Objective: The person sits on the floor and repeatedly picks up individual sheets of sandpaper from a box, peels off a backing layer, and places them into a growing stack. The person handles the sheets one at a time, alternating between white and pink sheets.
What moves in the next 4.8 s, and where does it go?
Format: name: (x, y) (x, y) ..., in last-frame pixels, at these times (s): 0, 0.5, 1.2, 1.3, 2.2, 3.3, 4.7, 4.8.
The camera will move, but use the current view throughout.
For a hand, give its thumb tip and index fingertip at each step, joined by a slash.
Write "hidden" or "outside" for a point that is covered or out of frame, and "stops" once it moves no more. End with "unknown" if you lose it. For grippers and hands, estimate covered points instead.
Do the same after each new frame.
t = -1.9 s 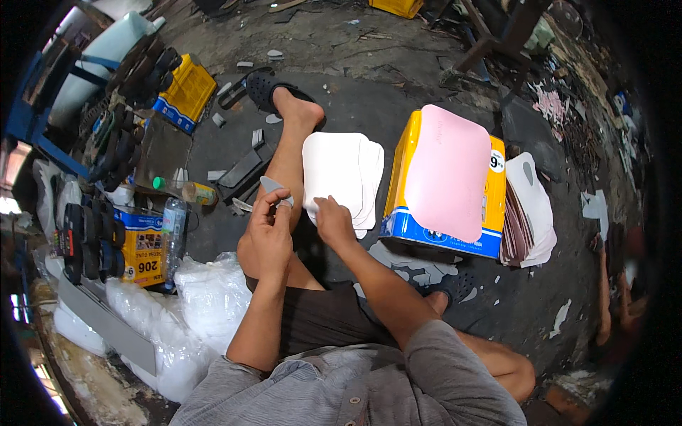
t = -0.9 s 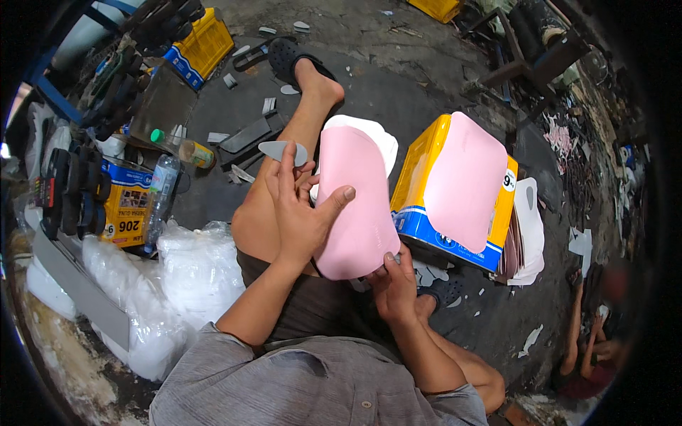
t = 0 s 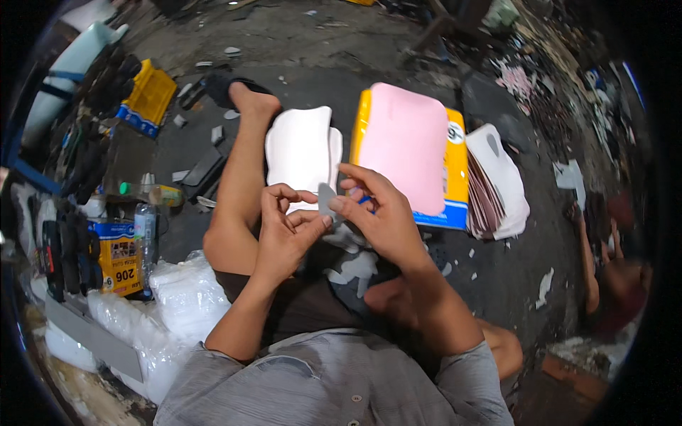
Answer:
pink sheet with white back: (405, 147) (403, 141) (398, 144) (397, 143) (402, 128) (402, 127) (398, 144) (399, 138)
grey teardrop patch: (327, 202) (378, 204) (423, 280) (426, 278) (418, 180) (419, 179) hidden hidden
left hand: (323, 220)/(295, 193) (370, 220)/(366, 207) (408, 276)/(411, 272) (407, 282)/(412, 279) (419, 198)/(414, 190) (422, 193)/(417, 187) (411, 215)/(417, 193) (398, 198)/(417, 177)
right hand: (338, 201)/(343, 175) (418, 200)/(422, 177) (431, 208)/(427, 186) (430, 209)/(427, 192) (449, 178)/(443, 169) (447, 176)/(444, 168) (428, 209)/(421, 191) (428, 215)/(420, 193)

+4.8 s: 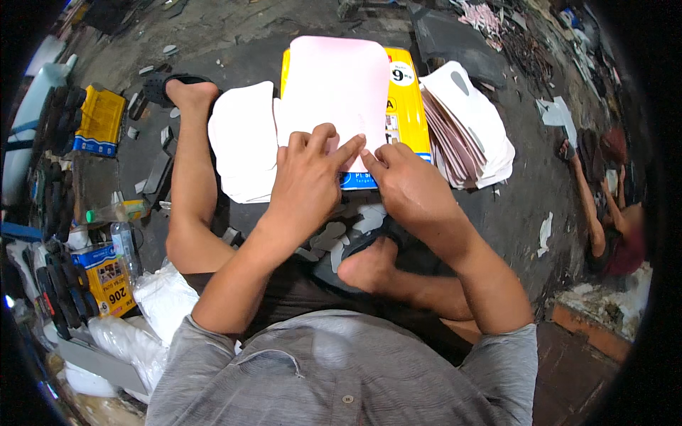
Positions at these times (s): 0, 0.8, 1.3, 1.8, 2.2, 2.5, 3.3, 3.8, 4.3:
pink sheet with white back: (335, 98) (420, 75) (355, 107) (357, 110) (359, 81) (330, 54) (331, 103) (329, 91) (330, 91)
grey teardrop patch: hidden hidden hidden (324, 212) (353, 189) (356, 147) (358, 147) (359, 147) (364, 143)
left hand: (342, 166)/(361, 138) (315, 222)/(321, 216) (312, 219)/(314, 212) (315, 218)/(314, 204) (347, 211)/(345, 196) (359, 173)/(356, 155) (356, 190)/(352, 165) (364, 183)/(358, 169) (368, 165)/(363, 157)
right hand: (383, 180)/(368, 155) (531, 23)/outside (384, 183)/(374, 140) (396, 182)/(387, 152) (407, 122)/(413, 118) (389, 131)/(383, 112) (388, 152)/(379, 141) (392, 133)/(388, 120) (394, 140)/(391, 126)

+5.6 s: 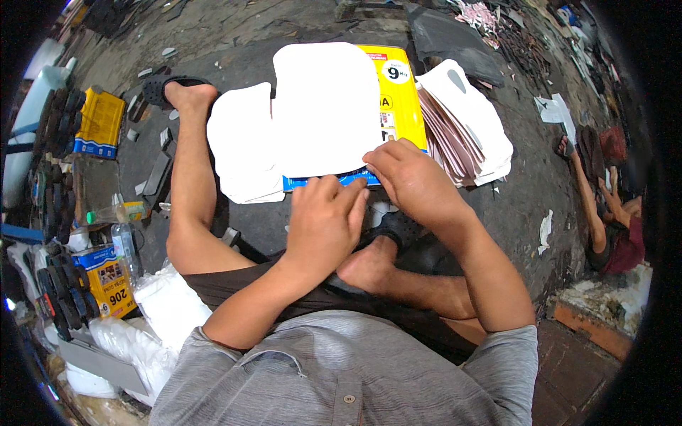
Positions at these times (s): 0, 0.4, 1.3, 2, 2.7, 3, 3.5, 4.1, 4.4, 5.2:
pink sheet with white back: (326, 110) (327, 103) (469, 112) stops
pink sheet with white back: (241, 130) (241, 130) (245, 133) (213, 101) (346, 99) (340, 107) (339, 112) (334, 95) (335, 87) (335, 89)
grey teardrop patch: hidden hidden hidden hidden hidden hidden (360, 240) (370, 159) (370, 144) (370, 144)
left hand: (360, 195)/(362, 171) (329, 149)/(358, 123) (282, 171)/(270, 158) (158, 127)/(158, 116) (318, 168)/(303, 166) (328, 221)/(326, 215) (347, 241)/(350, 228) (371, 169)/(365, 158) (374, 169)/(369, 155) (377, 162)/(368, 156)
right hand: (376, 174)/(372, 162) (376, 181)/(372, 170) (409, 163)/(415, 144) (231, 196)/(233, 172) (370, 121)/(397, 93) (366, 129)/(379, 98) (390, 189)/(373, 150) (399, 144)/(392, 130) (402, 138)/(395, 123) (406, 142)/(400, 130)

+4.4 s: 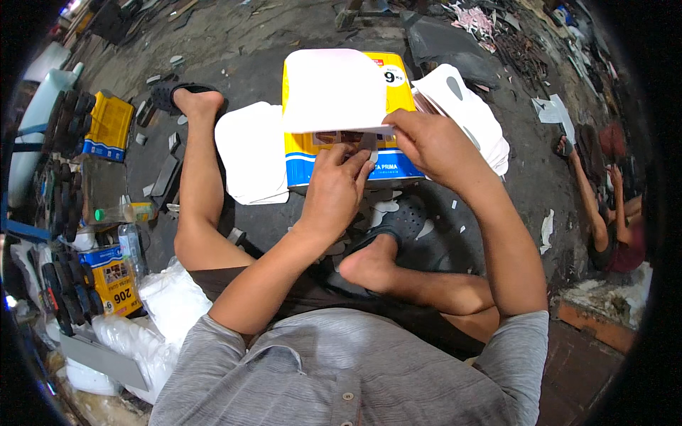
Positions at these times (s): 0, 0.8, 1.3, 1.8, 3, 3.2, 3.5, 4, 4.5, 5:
pink sheet with white back: (335, 92) (335, 93) (336, 100) (336, 110) (340, 98) (400, 61) (380, 118) (365, 142) (359, 107) (328, 101)
grey teardrop patch: (368, 144) (368, 143) hidden hidden hidden (423, 65) hidden hidden hidden hidden
grey teardrop patch: hidden hidden hidden hidden hidden hidden hidden (339, 240) (278, 151) (321, 147)
left hand: (373, 167)/(367, 154) (375, 161)/(367, 155) (374, 169)/(367, 161) (375, 192)/(369, 168) (353, 168)/(369, 142) (362, 229)/(366, 219) (341, 213)/(342, 207) (330, 249)/(331, 235) (271, 167)/(265, 149) (353, 175)/(352, 162)
right hand: (397, 136)/(391, 123) (401, 140)/(395, 130) (395, 150)/(389, 140) (388, 164)/(383, 153) (405, 149)/(396, 137) (471, 77)/(467, 43) outside/(366, 1) (351, 253)/(356, 225) (438, 117)/(432, 110) (366, 148)/(356, 135)

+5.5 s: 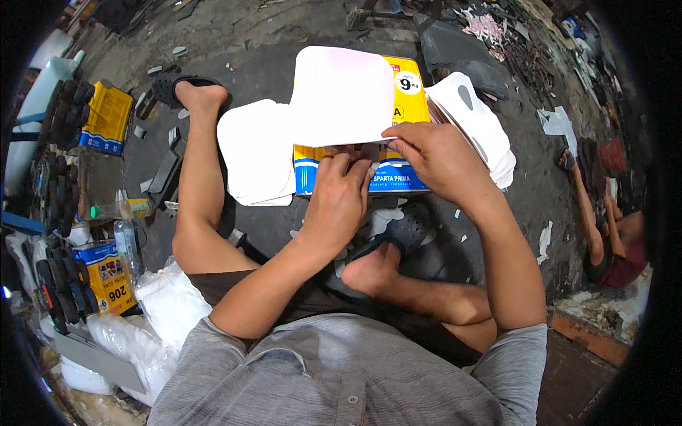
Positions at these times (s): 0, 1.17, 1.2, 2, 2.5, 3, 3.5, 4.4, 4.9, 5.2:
pink sheet with white back: (342, 97) (342, 112) (341, 112) (343, 101) (341, 112) (341, 107) (432, 65) (471, 119) stops
grey teardrop patch: hidden hidden hidden hidden hidden hidden (395, 21) (457, 91) stops
grey teardrop patch: (369, 153) hidden hidden (373, 160) (411, 141) (445, 125) (474, 112) hidden hidden hidden
left hand: (370, 176)/(368, 163) (375, 185)/(367, 176) (374, 189)/(367, 177) (373, 195)/(372, 173) (370, 197)/(367, 182) (342, 165)/(366, 145) (251, 127)/(251, 107) (289, 175)/(284, 168) (297, 170)/(285, 160) (267, 158)/(268, 161)
right hand: (393, 147)/(389, 135) (388, 165)/(386, 159) (387, 167)/(386, 161) (391, 153)/(393, 154) (382, 175)/(380, 167) (379, 184)/(378, 173) (498, 134)/(500, 120) (284, 235)/(284, 221) (289, 224)/(291, 207) (283, 223)/(285, 199)

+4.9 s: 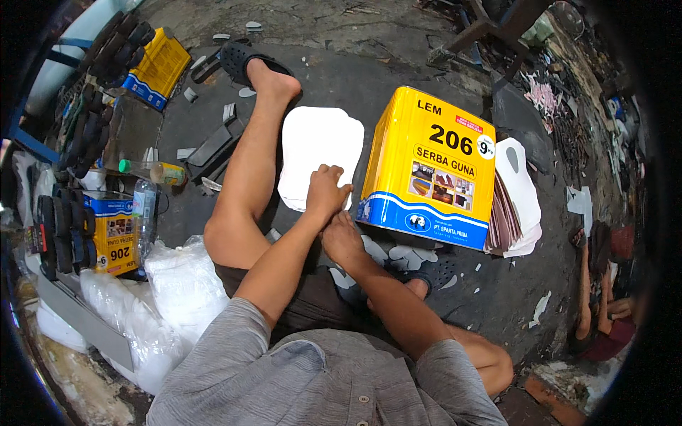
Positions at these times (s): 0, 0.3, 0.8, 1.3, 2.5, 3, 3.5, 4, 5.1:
pink sheet with white back: (320, 153) (317, 153) (322, 92) (438, 161) (428, 159) (426, 156) (433, 152) (432, 145) (437, 135)
grey teardrop patch: hidden hidden hidden hidden (387, 273) (420, 254) hidden hidden (449, 192)
left hand: (348, 187)/(339, 173) (324, 167)/(322, 169) (244, 67)/(249, 33) (381, 192)/(368, 169) (376, 281)/(376, 272) (410, 273)/(416, 257) (441, 222)/(441, 211) (444, 219)/(442, 209) (442, 216)/(446, 204)
right hand: (324, 235)/(329, 219) (320, 233)/(328, 211) (412, 161)/(351, 144) (463, 188)/(474, 174) (408, 270)/(409, 266) (447, 225)/(448, 212) (466, 222)/(467, 206) (470, 212)/(468, 200) (483, 200)/(480, 190)

